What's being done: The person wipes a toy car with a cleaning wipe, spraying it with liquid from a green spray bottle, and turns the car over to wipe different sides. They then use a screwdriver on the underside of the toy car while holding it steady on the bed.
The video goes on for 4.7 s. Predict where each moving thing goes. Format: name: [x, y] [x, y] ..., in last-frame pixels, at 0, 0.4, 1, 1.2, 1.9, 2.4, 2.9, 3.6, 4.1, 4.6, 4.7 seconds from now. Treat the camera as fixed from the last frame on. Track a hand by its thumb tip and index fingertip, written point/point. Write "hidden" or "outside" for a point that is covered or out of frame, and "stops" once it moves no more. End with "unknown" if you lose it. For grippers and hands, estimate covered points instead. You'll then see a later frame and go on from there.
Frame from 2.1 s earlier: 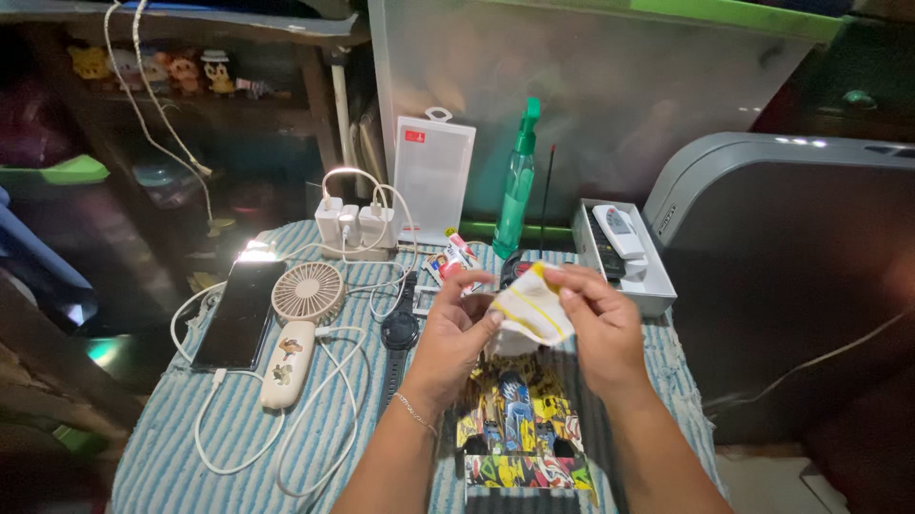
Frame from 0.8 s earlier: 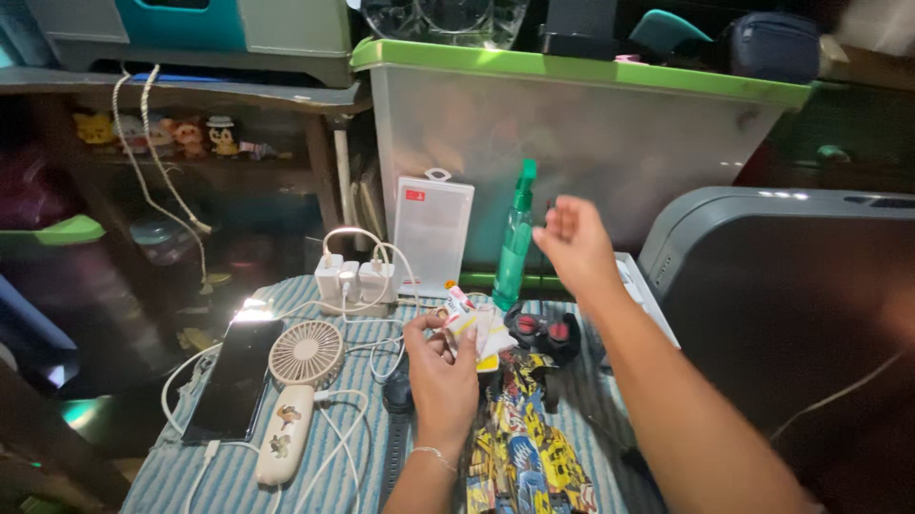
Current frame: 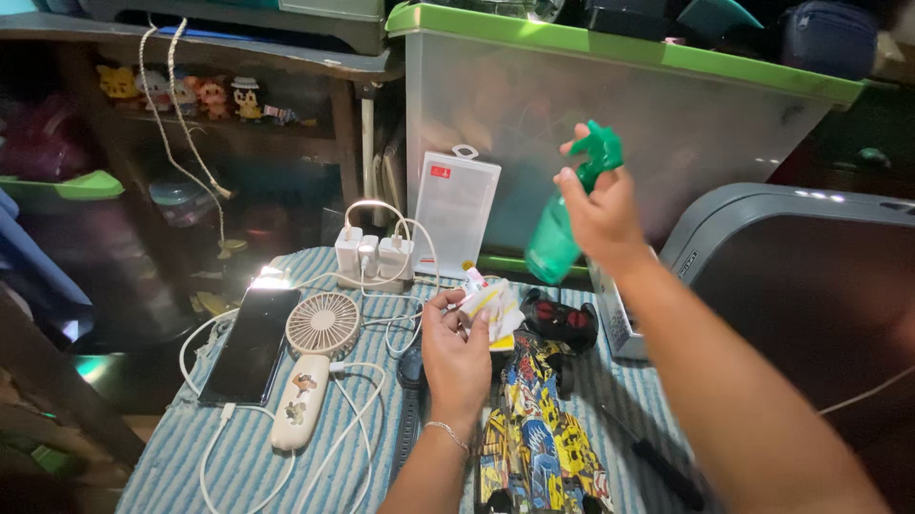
white and yellow cleaning wipe: [495, 311] [503, 317] [519, 322] [520, 324] [523, 325] [514, 329] [486, 317] [487, 309] [544, 333] [589, 361] [586, 359]
green spray bottle: [568, 214] [607, 369] [624, 372] [633, 377] [622, 380] [633, 364] [548, 215] [536, 225] stops
left hand: [486, 312]/[464, 294] [490, 317]/[476, 305] [521, 340]/[507, 299] [522, 342]/[508, 299] [522, 342]/[510, 301] [516, 330]/[499, 305] [487, 314]/[471, 299] [488, 313]/[468, 285] [504, 335]/[490, 312] [508, 386]/[496, 409] [509, 382]/[500, 398]
right hand: [565, 179]/[580, 137] [550, 345]/[519, 320] [559, 361]/[561, 337] [561, 362]/[559, 322] [558, 362]/[563, 334] [575, 314]/[584, 308] [553, 150]/[567, 147] [526, 237]/[533, 216] [563, 339]/[557, 332] [612, 347]/[599, 336] [611, 347]/[597, 335]

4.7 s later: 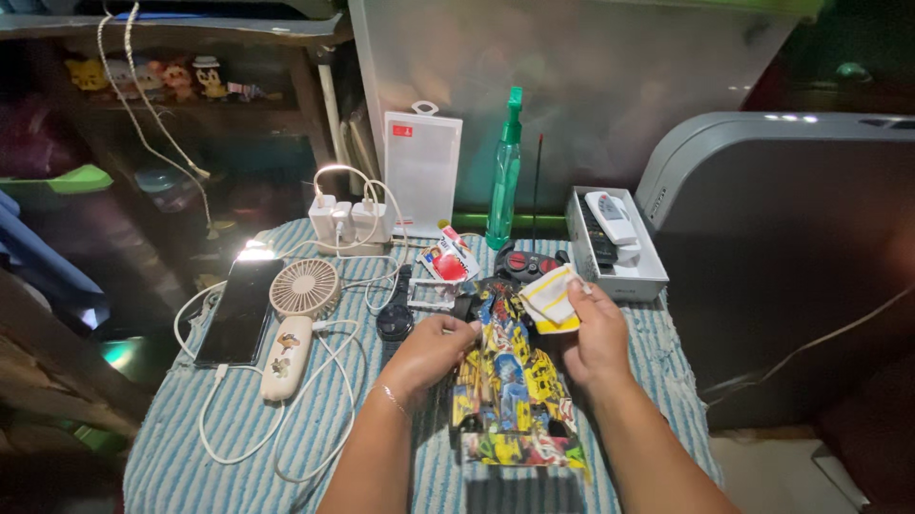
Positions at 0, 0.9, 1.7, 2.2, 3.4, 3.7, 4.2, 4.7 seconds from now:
white and yellow cleaning wipe: [552, 298] [578, 287] [495, 296] [476, 306] [487, 309] [493, 309] [487, 314] [487, 294]
left hand: [478, 326]/[473, 343] [487, 295]/[528, 315] [452, 283]/[513, 289] [453, 282]/[517, 293] [476, 293]/[522, 310] [480, 294]/[524, 315] [477, 294]/[522, 316] [470, 295]/[518, 310]
right hand: [574, 284]/[562, 275] [605, 275]/[608, 264] [521, 312]/[496, 292] [500, 323]/[475, 311] [514, 322]/[487, 308] [520, 339]/[489, 312] [510, 340]/[479, 316] [510, 324]/[481, 301]

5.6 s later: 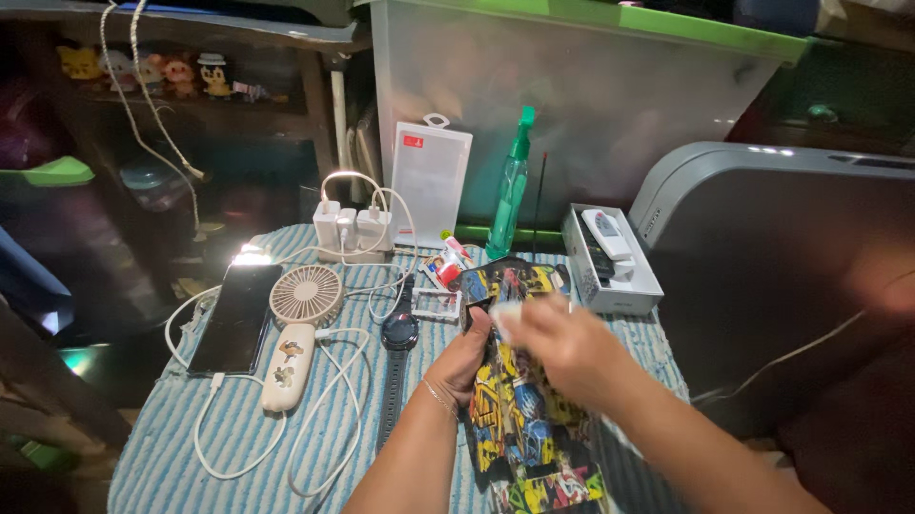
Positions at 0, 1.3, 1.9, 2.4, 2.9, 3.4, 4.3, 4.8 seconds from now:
white and yellow cleaning wipe: [506, 318] [504, 278] [588, 354] [531, 358] [528, 357] [529, 344] [521, 315] [525, 322]
left hand: [475, 310]/[526, 327] [482, 302]/[526, 324] [497, 313]/[530, 324] [493, 304]/[523, 311] [491, 306]/[529, 317] [492, 306]/[525, 317] [491, 306]/[528, 320] [499, 308]/[529, 315]
right hand: [533, 339]/[505, 317] [521, 294]/[509, 276] [602, 343]/[583, 334] [551, 381]/[531, 359] [545, 371]/[529, 349] [552, 366]/[531, 338] [538, 326]/[522, 305] [553, 337]/[531, 314]

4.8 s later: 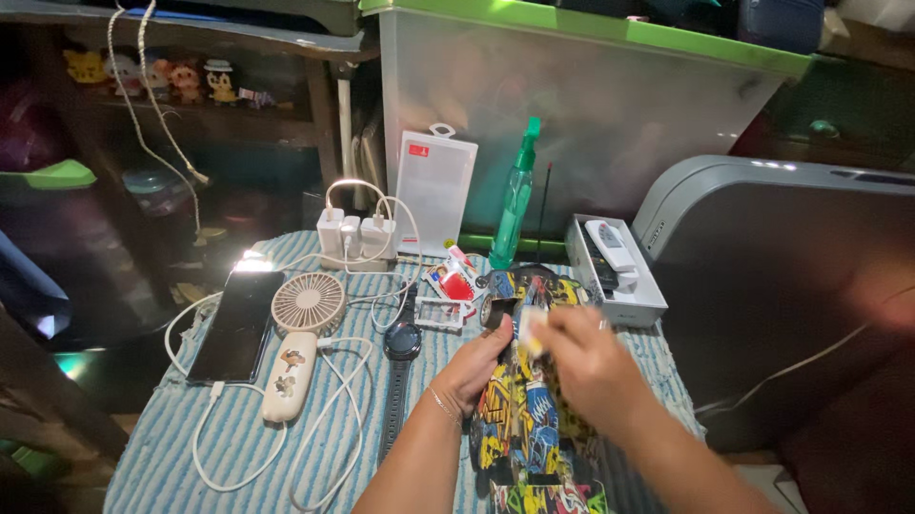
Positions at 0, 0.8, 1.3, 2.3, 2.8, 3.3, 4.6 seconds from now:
white and yellow cleaning wipe: [532, 331] [489, 299] [499, 275] [485, 307] [526, 297] [522, 312] [575, 258]
left hand: [504, 317]/[534, 325] [521, 330]/[524, 309] [526, 332]/[538, 319] [516, 327]/[529, 320] [519, 325]/[538, 337] [516, 318]/[541, 345] [516, 323]/[547, 327]
right hand: [560, 347]/[537, 323] [517, 325]/[491, 298] [518, 290]/[501, 280] [510, 329]/[486, 298] [550, 312]/[528, 297] [545, 334]/[525, 312] [599, 272]/[573, 265]

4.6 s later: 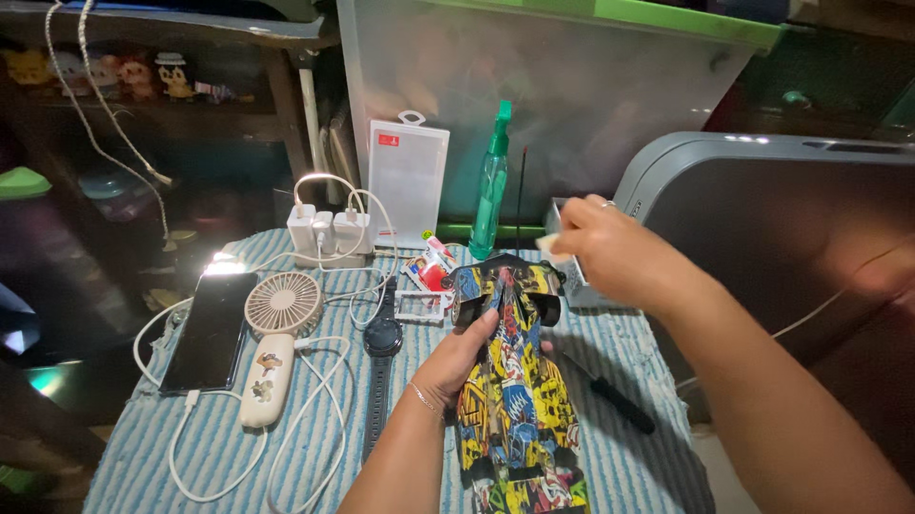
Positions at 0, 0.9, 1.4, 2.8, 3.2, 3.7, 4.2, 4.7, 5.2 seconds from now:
white and yellow cleaning wipe: [550, 246] [496, 271] [458, 300] [502, 331] [483, 320] [490, 301] [507, 279] [487, 309] [484, 315]
left hand: [493, 315]/[525, 317] [496, 317]/[516, 315] [503, 329]/[506, 303] [460, 301]/[515, 319] [453, 305]/[510, 310] [456, 307]/[515, 308] [453, 294]/[505, 291] [457, 299]/[505, 299] [459, 297]/[502, 298]
right hand: [575, 259]/[548, 253] [516, 279]/[499, 272] [495, 314]/[464, 295] [527, 355]/[501, 327] [501, 344]/[483, 329] [511, 328]/[493, 316] [524, 292]/[521, 284] [506, 332]/[490, 316] [515, 332]/[489, 324]

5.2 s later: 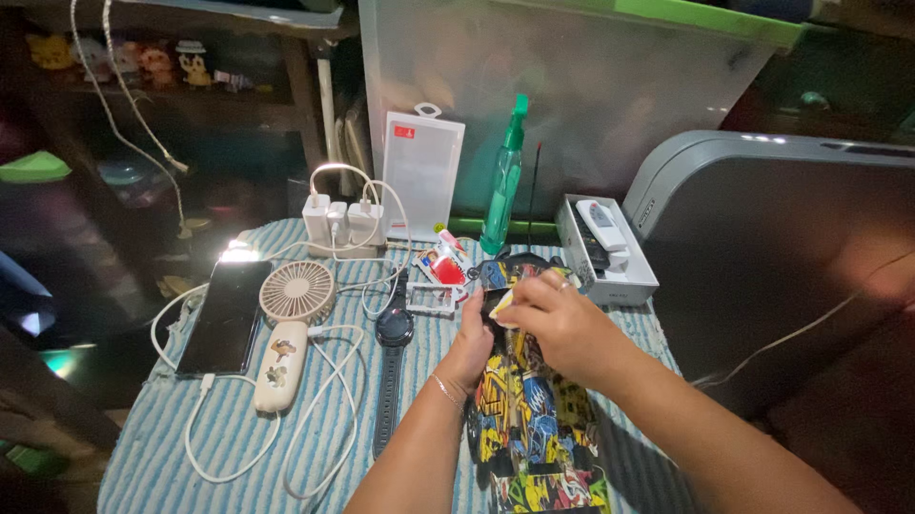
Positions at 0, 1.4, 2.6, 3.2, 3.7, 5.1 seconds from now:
white and yellow cleaning wipe: [503, 308] [521, 237] [610, 255] [557, 281] [596, 311] [509, 281]
left hand: [477, 291]/[519, 293] [476, 290]/[521, 288] [470, 284]/[536, 284] [476, 286]/[525, 281] [469, 280]/[516, 278] [466, 285]/[521, 292]
right hand: [534, 327]/[508, 317] [543, 260]/[526, 240] [639, 261]/[611, 249] [574, 310]/[554, 288] [613, 298]/[607, 283] [526, 292]/[510, 284]

